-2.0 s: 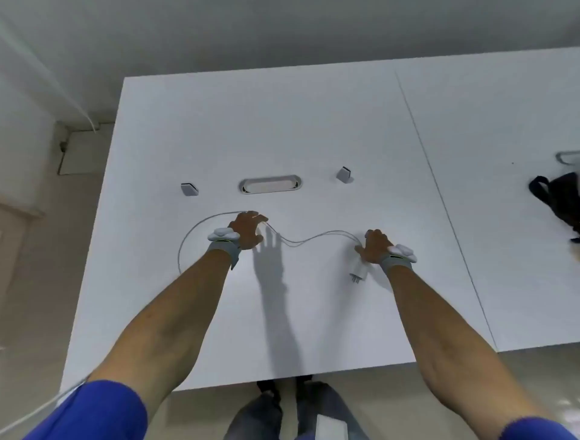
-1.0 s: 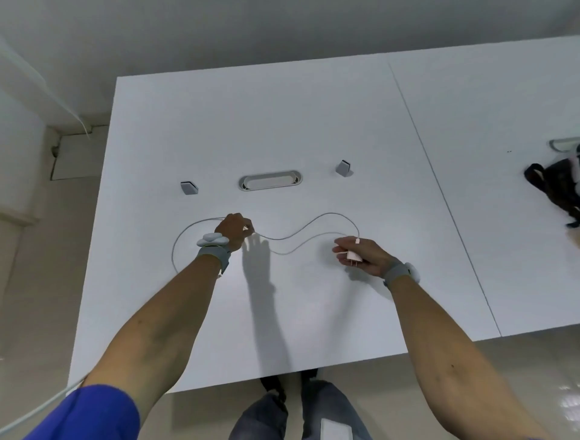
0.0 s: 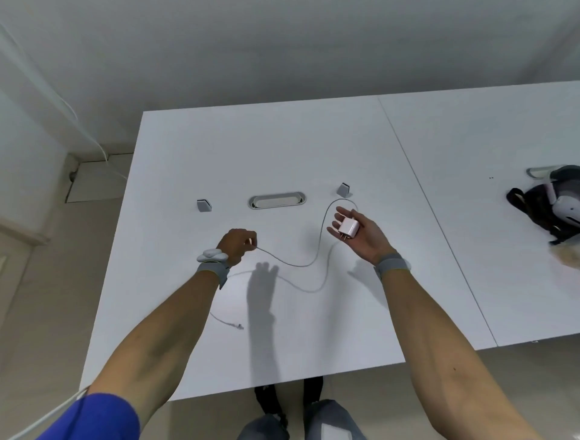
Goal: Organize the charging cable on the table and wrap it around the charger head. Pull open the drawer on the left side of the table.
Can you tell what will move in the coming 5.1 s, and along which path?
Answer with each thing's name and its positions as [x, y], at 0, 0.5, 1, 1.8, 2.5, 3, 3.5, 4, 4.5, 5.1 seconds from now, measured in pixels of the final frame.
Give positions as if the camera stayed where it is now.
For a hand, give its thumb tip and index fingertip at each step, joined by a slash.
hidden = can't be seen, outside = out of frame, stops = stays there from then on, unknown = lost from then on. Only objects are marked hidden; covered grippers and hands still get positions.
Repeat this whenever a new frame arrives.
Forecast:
white charger with cable: [349, 227] [322, 253] [335, 240] [349, 212] [317, 255] [319, 254] [280, 258] [216, 300] [179, 350] [157, 379]
left hand: [251, 250]/[252, 251] [277, 236]/[276, 237] [271, 243]/[270, 247] [219, 265]/[233, 265] [273, 238]/[277, 241] [256, 243]/[258, 242] [186, 290]/[188, 292] [113, 409]/[122, 413] outside/[138, 438] [151, 412]/[153, 404]
right hand: [349, 214]/[335, 214] [314, 232]/[308, 247] [322, 224]/[324, 230] [343, 197]/[338, 195] [304, 247]/[301, 250] [302, 236]/[295, 248] [266, 235]/[263, 255] [194, 284]/[202, 295] [160, 330]/[168, 341] [140, 355]/[146, 369]

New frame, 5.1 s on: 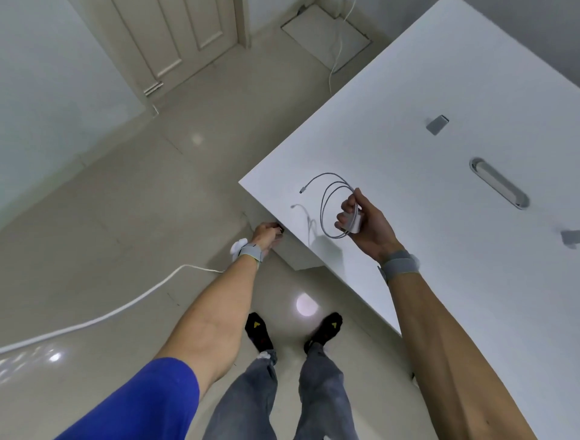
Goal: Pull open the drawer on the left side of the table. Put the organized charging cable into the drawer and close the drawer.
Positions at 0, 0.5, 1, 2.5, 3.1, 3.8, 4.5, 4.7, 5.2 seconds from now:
white charger with cable: [353, 221] [322, 234] [281, 245] [253, 264] [254, 268] [267, 260] [267, 260] [267, 260] hidden
white table drawer: [286, 243] [267, 242] [246, 258] [247, 257] [249, 257] [251, 262] [257, 252] [262, 246] [275, 231]
left hand: [279, 233]/[282, 229] [250, 253]/[252, 251] [225, 282]/[232, 281] [218, 287]/[218, 285] [217, 288]/[217, 285] [219, 295]/[219, 289] [235, 277]/[234, 270] [242, 268]/[243, 261] [269, 241]/[270, 235]
right hand: [353, 192]/[352, 206] [311, 209]/[313, 224] [266, 228]/[270, 247] [256, 280]/[253, 269] [253, 282]/[254, 266] [300, 220]/[304, 210] [345, 221]/[361, 202] stops

